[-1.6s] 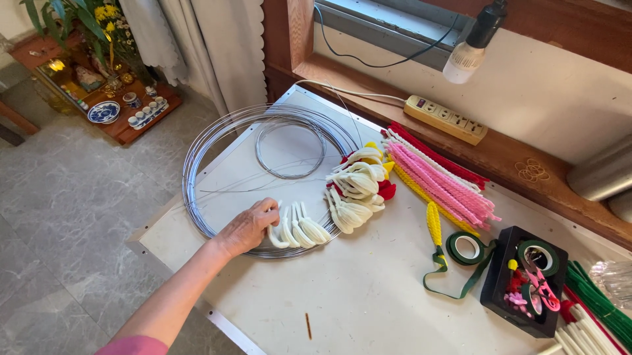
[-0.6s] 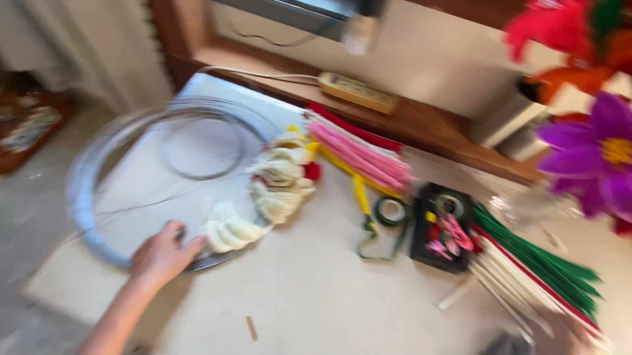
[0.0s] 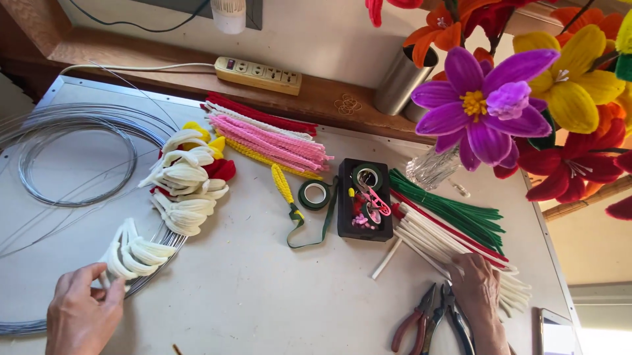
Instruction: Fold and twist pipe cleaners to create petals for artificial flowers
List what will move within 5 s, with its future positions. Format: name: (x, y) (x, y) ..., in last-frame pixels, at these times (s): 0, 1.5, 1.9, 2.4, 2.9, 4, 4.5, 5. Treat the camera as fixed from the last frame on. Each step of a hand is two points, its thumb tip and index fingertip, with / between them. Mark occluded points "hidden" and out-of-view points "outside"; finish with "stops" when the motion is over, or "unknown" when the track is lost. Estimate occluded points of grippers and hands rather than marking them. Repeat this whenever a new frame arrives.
white pipe cleaner: hidden (328, 260) (335, 238) (320, 266) (317, 244) (341, 241) (336, 244) (340, 287)
left hand: (120, 285)/(103, 269) (305, 296)/(310, 291) (294, 278)/(295, 268) (294, 263)/(303, 261) (304, 272)/(313, 270) (316, 296)/(321, 287) (323, 309)/(331, 319) (319, 324)/(314, 336)
right hand: (450, 268)/(452, 260) (359, 269)/(351, 262) (359, 262)/(356, 260) (348, 277)/(347, 268) (323, 291)/(315, 300) (325, 288)/(323, 298) (326, 292)/(326, 302) (355, 274)/(353, 271)

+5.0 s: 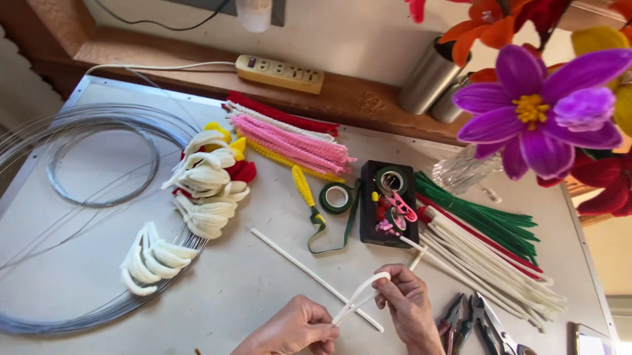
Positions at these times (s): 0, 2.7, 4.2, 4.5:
white pipe cleaner: (361, 294) (364, 277) (349, 299) (349, 298)
left hand: (341, 331)/(335, 344) (353, 319)/(353, 323) (312, 278)/(319, 265) (332, 328)/(343, 301)
right hand: (377, 281)/(375, 276) (380, 281)/(363, 272) (349, 306)/(357, 313) (350, 316)/(358, 319)

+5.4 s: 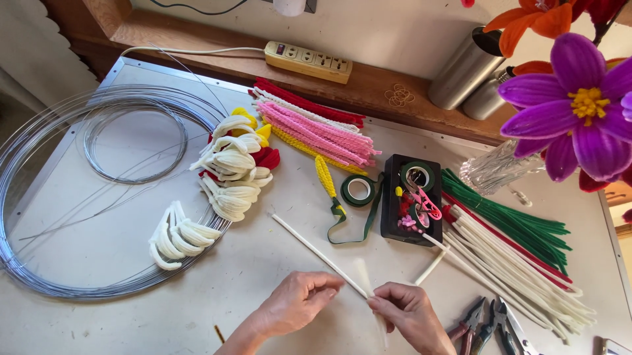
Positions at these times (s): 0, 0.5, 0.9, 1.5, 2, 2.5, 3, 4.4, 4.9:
white pipe cleaner: (366, 286) (354, 293) (362, 292) (364, 298) (362, 296) (369, 323) (367, 306) (332, 266) (330, 259)
white pipe cleaner: (328, 262) (328, 262) (328, 262) (328, 262) (328, 262) (328, 262) (328, 262) (328, 262) (352, 284)
left hand: (336, 293)/(341, 283) (339, 290)/(343, 285) (354, 307)/(347, 314) (362, 315)/(368, 322) (357, 314)/(354, 325) (358, 344)/(357, 344) (362, 325)/(358, 335) (332, 269)/(334, 275) (334, 270)/(326, 248)
right hand: (369, 301)/(370, 308) (366, 303)/(367, 310) (377, 283)/(373, 285) (374, 285)/(371, 288) (377, 283)/(373, 285) (386, 307)/(371, 304) (385, 288)/(373, 283) (353, 285)/(359, 275) (369, 289)/(369, 285)

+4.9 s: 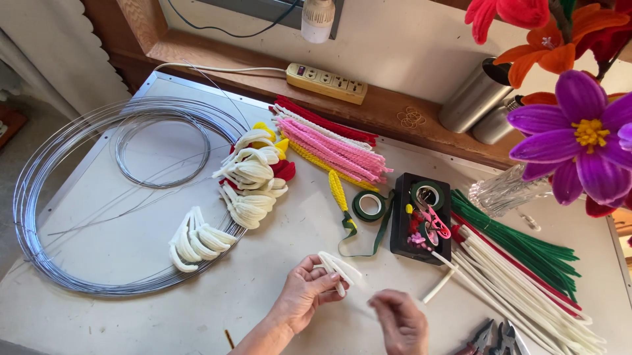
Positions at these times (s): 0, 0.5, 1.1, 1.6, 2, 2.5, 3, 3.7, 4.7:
white pipe cleaner: (338, 270) (361, 307) (350, 302) (361, 324) (356, 334) (340, 347) (338, 345) (346, 313) hidden
white pipe cleaner: (361, 294) (331, 296) (345, 278) (360, 299) (367, 300) (356, 283) (381, 293) stops
left hand: (342, 281)/(334, 260) (360, 310)/(365, 274) (343, 286)/(353, 271) (357, 309)/(361, 298) (356, 307)/(360, 308) (360, 329)/(353, 338) (361, 324)/(363, 325) (356, 303)/(353, 324) (351, 311)/(347, 324)
right hand: (375, 303)/(375, 299) (377, 298)/(377, 291) (364, 302)/(356, 296) (374, 297)/(371, 301) (371, 297)/(371, 305) (353, 312)/(349, 309) (363, 310)/(355, 308) (367, 305)/(365, 308) (366, 311)/(363, 324)

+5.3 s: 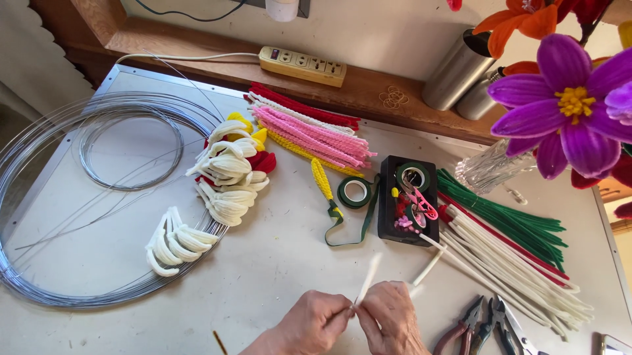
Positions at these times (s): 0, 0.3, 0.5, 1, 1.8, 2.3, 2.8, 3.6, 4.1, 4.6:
white pipe cleaner: hidden hidden hidden hidden hidden hidden (329, 286) (350, 306) (353, 308) (359, 302)
white pipe cleaner: (364, 285) (361, 263) (362, 262) (378, 267) (357, 301) (351, 300) (321, 311) (344, 312) (348, 313) (356, 306)
left hand: (352, 310)/(343, 322) (347, 301)/(342, 316) (351, 305)/(342, 313) (353, 308)/(333, 317) (356, 303)/(353, 297) (355, 307)/(348, 321) (327, 269)/(336, 272) (356, 311)/(356, 331) (360, 311)/(363, 329) (365, 313)/(359, 327)
right hand: (356, 305)/(359, 310) (354, 298)/(353, 300) (359, 299)/(358, 306) (360, 297)/(363, 307) (359, 302)/(359, 306) (355, 302)/(354, 303) (336, 310)/(333, 312) (363, 302)/(357, 295) (368, 299)/(360, 297) (367, 289)/(362, 300)

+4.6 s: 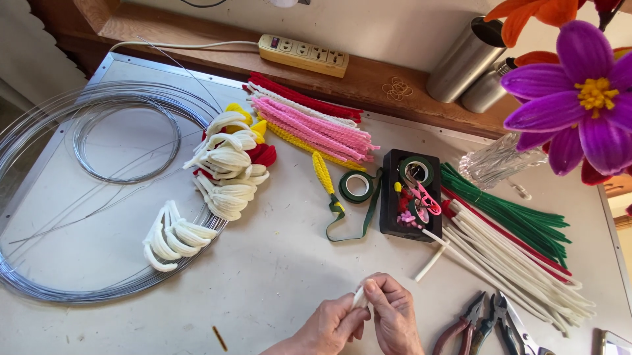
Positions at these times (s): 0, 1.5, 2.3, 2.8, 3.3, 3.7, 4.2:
white pipe cleaner: (359, 298) (354, 274) (356, 301) (354, 303) (346, 311) (343, 305) (345, 302)
white pipe cleaner: (357, 302) (368, 262) (361, 289) (359, 292) (363, 300) (364, 299) (349, 300)
left hand: (366, 309)/(359, 323) (345, 289)/(353, 302) (356, 309)/(354, 324) (353, 313)/(356, 328) (354, 318)/(355, 335) (353, 309)/(355, 327) (350, 307)/(340, 317)
right hand: (368, 285)/(363, 296) (388, 285)/(398, 271) (358, 304)/(357, 285) (355, 307)/(357, 299) (358, 318)/(342, 296) (356, 317)/(349, 293) (354, 304)/(348, 294)

